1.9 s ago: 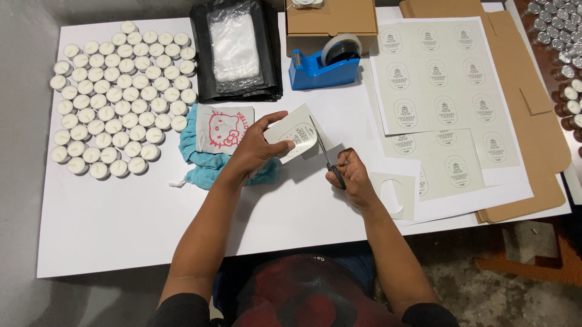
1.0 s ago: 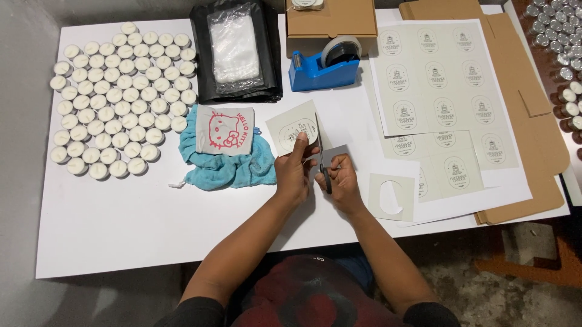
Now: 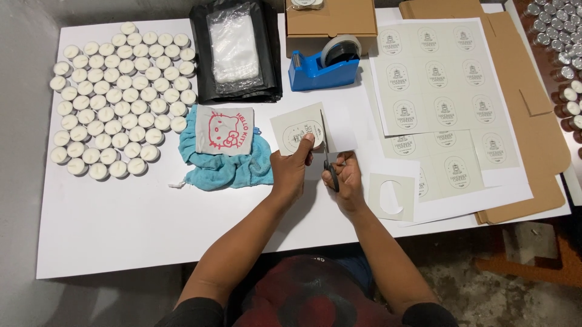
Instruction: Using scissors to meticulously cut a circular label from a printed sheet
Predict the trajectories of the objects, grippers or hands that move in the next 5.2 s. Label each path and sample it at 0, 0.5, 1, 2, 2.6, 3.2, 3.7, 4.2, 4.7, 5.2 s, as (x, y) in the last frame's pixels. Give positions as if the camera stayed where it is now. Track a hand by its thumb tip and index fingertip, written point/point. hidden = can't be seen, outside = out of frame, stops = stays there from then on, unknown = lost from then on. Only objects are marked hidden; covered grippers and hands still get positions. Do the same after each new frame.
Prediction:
right hand: (323, 172)/(340, 163) (324, 171)/(339, 162) (325, 170)/(341, 164) (324, 168)/(342, 161) (325, 170)/(342, 164) (325, 172)/(341, 146) (325, 174)/(347, 133) (323, 173)/(339, 142) (323, 171)/(336, 146) (323, 172)/(335, 149)

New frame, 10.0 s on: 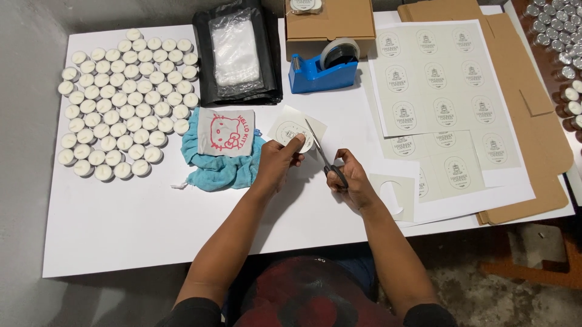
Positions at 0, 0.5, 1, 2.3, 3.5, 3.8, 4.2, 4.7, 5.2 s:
right hand: (328, 173)/(335, 159) (326, 170)/(332, 161) (322, 169)/(336, 163) (326, 176)/(319, 164) stops

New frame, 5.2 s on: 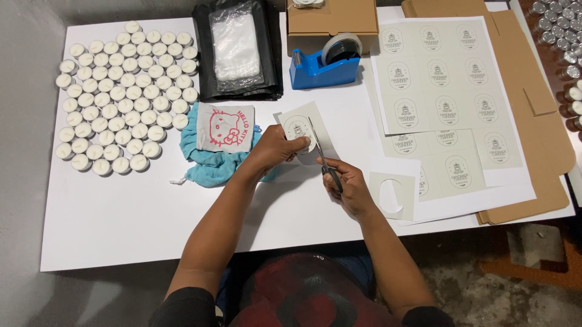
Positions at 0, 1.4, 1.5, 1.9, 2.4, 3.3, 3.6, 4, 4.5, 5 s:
small printed sheet with one round label: (299, 133) (304, 129) (304, 129) (304, 129) (305, 130) (309, 134) (309, 134) (309, 133) (308, 134) (312, 137)

